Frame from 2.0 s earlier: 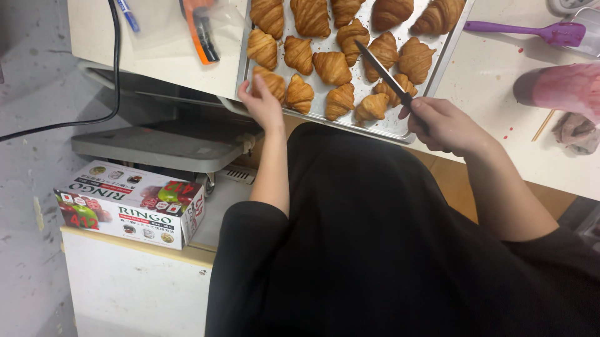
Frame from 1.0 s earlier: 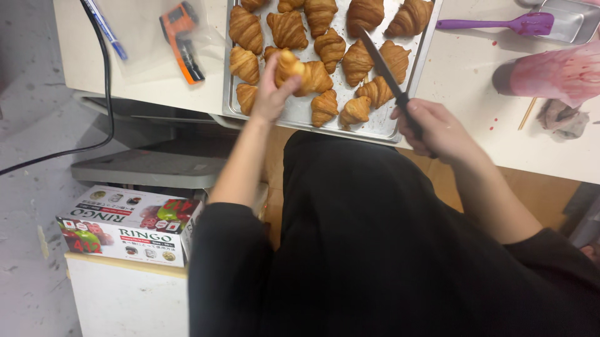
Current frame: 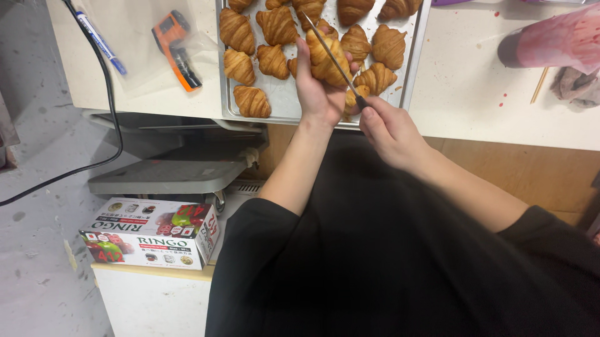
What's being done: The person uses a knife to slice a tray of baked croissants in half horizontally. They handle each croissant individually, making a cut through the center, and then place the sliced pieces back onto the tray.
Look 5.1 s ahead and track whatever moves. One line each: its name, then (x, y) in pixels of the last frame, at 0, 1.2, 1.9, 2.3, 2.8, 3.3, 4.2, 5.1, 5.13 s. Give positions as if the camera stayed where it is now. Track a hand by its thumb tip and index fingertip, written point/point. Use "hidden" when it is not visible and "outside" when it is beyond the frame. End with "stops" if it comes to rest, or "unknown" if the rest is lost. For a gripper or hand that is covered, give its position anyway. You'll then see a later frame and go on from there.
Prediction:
black-handled knife: (349, 82) (340, 75) (343, 78) (344, 77) (339, 73) (339, 76) (383, 109) (392, 94) (392, 93)
small golden croissant: (328, 59) (316, 50) (323, 49) (320, 43) (316, 39) (312, 39) (291, 91) (293, 107) (293, 107)
left hand: (298, 44)/(326, 29) (284, 37)/(310, 19) (289, 30)/(316, 9) (285, 30)/(312, 7) (277, 25)/(311, 10) (274, 26)/(307, 10) (308, 89)/(268, 72) (283, 66)/(266, 44) (283, 66)/(264, 43)
right hand: (365, 110)/(354, 115) (358, 102)/(351, 111) (356, 99)/(352, 107) (355, 96)/(354, 104) (351, 91)/(351, 101) (349, 90)/(352, 101) (403, 122)/(397, 138) (413, 112)/(403, 129) (413, 112)/(403, 129)

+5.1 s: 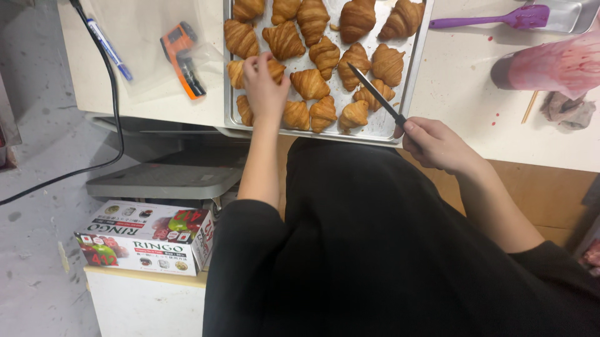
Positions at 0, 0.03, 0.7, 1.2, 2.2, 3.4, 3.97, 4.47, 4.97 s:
black-handled knife: (388, 107) (388, 106) (386, 104) (388, 105) (448, 92) stops
small golden croissant: (273, 71) (272, 70) (274, 71) (274, 89) stops
left hand: (286, 77)/(270, 55) (286, 76)/(268, 54) (285, 80)/(267, 52) (288, 63)/(279, 24) (278, 66)/(277, 44) (388, 147)/(401, 107) (296, 12)/outside outside outside
right hand: (408, 125)/(398, 140) (408, 125)/(398, 140) (405, 121)/(394, 136) (406, 126)/(395, 139) (364, 130)/(388, 96) (405, 92)/(357, 82) (406, 104)/(386, 103) (402, 86)/(389, 89) (401, 82)/(387, 86)

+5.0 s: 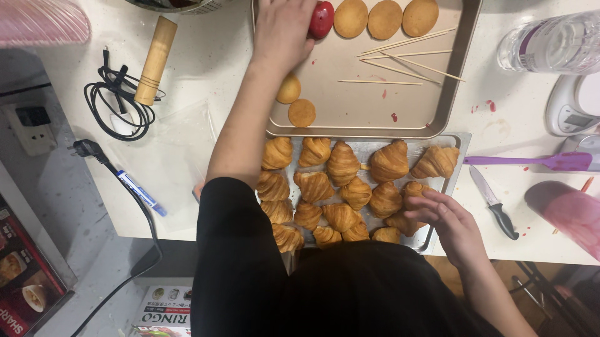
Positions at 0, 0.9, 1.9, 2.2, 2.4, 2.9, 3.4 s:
red glazed heart cake on a biscuit: (321, 20) (324, 57) (323, 62) stops
left hand: (310, 41)/outside (308, 84)/(304, 30) (312, 82)/(301, 37) stops
right hand: (441, 205)/(423, 194) (380, 68)/(373, 51) (341, 89)/(352, 47) (336, 91)/(348, 51) (337, 90)/(348, 51) (348, 83)/(358, 51) (352, 94)/(362, 61)

